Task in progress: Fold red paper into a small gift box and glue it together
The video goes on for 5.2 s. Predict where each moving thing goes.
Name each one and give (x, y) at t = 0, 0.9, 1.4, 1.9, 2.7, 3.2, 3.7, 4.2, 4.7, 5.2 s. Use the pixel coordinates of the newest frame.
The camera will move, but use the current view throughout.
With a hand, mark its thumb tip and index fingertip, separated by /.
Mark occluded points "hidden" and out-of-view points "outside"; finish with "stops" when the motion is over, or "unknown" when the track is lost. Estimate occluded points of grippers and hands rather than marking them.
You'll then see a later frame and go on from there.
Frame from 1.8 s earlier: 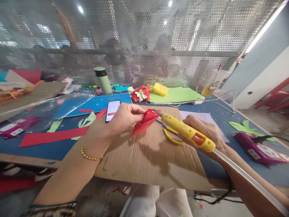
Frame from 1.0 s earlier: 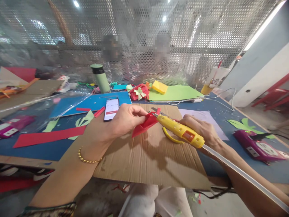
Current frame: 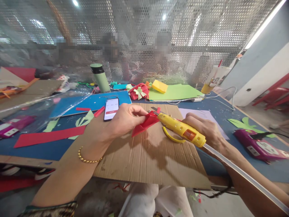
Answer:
folded red paper box: (146, 123) (146, 123) (147, 124) (152, 135) (154, 141) (154, 141) (154, 141) (153, 143) (153, 145) (153, 146)
yellow hot glue gun: (182, 129) (183, 129) (195, 105) (201, 122) stops
left hand: (150, 119)/(151, 120) (150, 118)/(150, 120) (148, 120)/(150, 120) (153, 128)/(155, 131) (151, 129)/(158, 134) (152, 129)/(158, 134) (151, 131)/(158, 134) (152, 131)/(159, 135) (151, 131)/(159, 136) (152, 132)/(159, 138)
right hand: (180, 129)/(180, 130) (182, 127)/(182, 131) (193, 112)/(195, 112) (198, 110)/(191, 111) (159, 132)/(162, 136) (160, 135)/(160, 137) (161, 132)/(167, 138) (166, 132)/(168, 141) (165, 134)/(170, 142) (163, 136)/(168, 143)

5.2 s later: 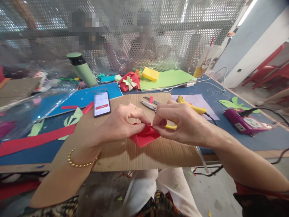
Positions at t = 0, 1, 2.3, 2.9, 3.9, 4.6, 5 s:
folded red paper box: (145, 136) (146, 136) (154, 114) (160, 107) (151, 105) (150, 115) (150, 119)
left hand: (144, 123)/(150, 127) (144, 123)/(151, 128) (145, 117)/(159, 125) (144, 118)/(164, 118) (147, 107)/(147, 103) (152, 117)/(149, 110) (147, 116)/(149, 115)
right hand: (154, 124)/(160, 131) (157, 123)/(161, 132) (163, 96)/(157, 111) (165, 100)/(156, 104) (167, 97)/(161, 93) (155, 112)/(154, 101) (155, 118)/(154, 111)

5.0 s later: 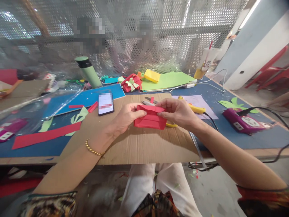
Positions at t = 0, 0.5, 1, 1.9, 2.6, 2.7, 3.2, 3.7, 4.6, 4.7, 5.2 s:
left hand: (148, 114)/(150, 113) (147, 113)/(148, 111) (149, 116)/(150, 114) (144, 110)/(149, 109) (146, 113)/(153, 102) (146, 114)/(151, 101) (151, 113)/(145, 120) (149, 114)/(145, 121) (148, 112)/(143, 120) stops
right hand: (155, 115)/(154, 109) (156, 111)/(152, 108) (160, 116)/(157, 115) (159, 115)/(149, 107) (155, 112)/(156, 118) (156, 111)/(158, 118) (155, 113)/(158, 121) (153, 112)/(164, 121) (154, 107)/(168, 117) (152, 110)/(163, 119) (156, 104)/(159, 118)

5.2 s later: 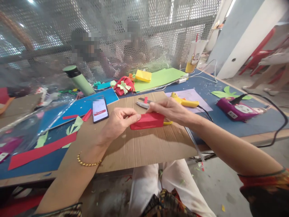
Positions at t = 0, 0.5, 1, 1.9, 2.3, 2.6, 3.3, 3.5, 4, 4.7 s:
left hand: (141, 116)/(135, 125) (140, 114)/(136, 123) (137, 112)/(133, 121) (141, 116)/(137, 124) (143, 118)/(137, 128) (144, 119)/(138, 128) (145, 117)/(140, 126) (145, 117)/(139, 125) (141, 114)/(136, 121) (147, 120)/(134, 128)
right hand: (145, 105)/(152, 119) (147, 111)/(161, 117) (149, 106)/(164, 114) (148, 112)/(162, 117) (145, 117)/(154, 121) (144, 115)/(155, 121) (147, 118)/(152, 122) (147, 117)/(152, 122) (150, 114)/(156, 120) (145, 116)/(155, 122)

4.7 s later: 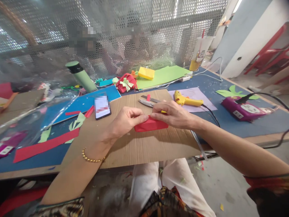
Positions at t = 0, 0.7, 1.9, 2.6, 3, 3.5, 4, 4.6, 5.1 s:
folded red paper box: (151, 124) (150, 121) (148, 123) (147, 110) (148, 113) (148, 114) (147, 111) (151, 109) (152, 109)
left hand: (151, 117)/(137, 125) (147, 115)/(139, 124) (150, 116)/(137, 123) (143, 116)/(147, 98) (143, 115)/(145, 97) (146, 120)/(148, 98) (144, 117)/(147, 96) (146, 114)/(144, 97) (145, 114)/(148, 102)
right hand: (149, 114)/(159, 119) (154, 110)/(165, 115) (150, 112)/(165, 118) (154, 98)/(154, 106) (153, 107)/(149, 106) (152, 105)/(161, 113) (149, 113)/(146, 107) (152, 100)/(162, 110) (153, 98)/(163, 109)

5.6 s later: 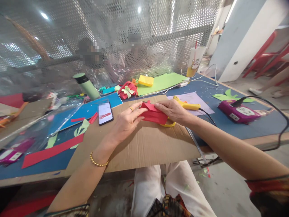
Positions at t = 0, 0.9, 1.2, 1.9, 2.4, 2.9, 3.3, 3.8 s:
folded red paper box: (154, 114) (151, 117) (150, 120) (148, 123) (145, 123) (151, 123) (147, 118) (141, 119)
left hand: (142, 116)/(147, 110) (143, 120)/(146, 123) (141, 120)/(144, 123) (140, 121)/(141, 121) (140, 115)/(142, 114) (144, 118)/(143, 116) (140, 116)/(138, 111) (135, 116)/(133, 111)
right hand: (153, 104)/(161, 113) (152, 112)/(146, 111) (151, 115)/(144, 116) (148, 126)/(144, 119) (151, 126)/(144, 118) (160, 102)/(159, 105) (160, 108)/(168, 116) (158, 117)/(158, 119)

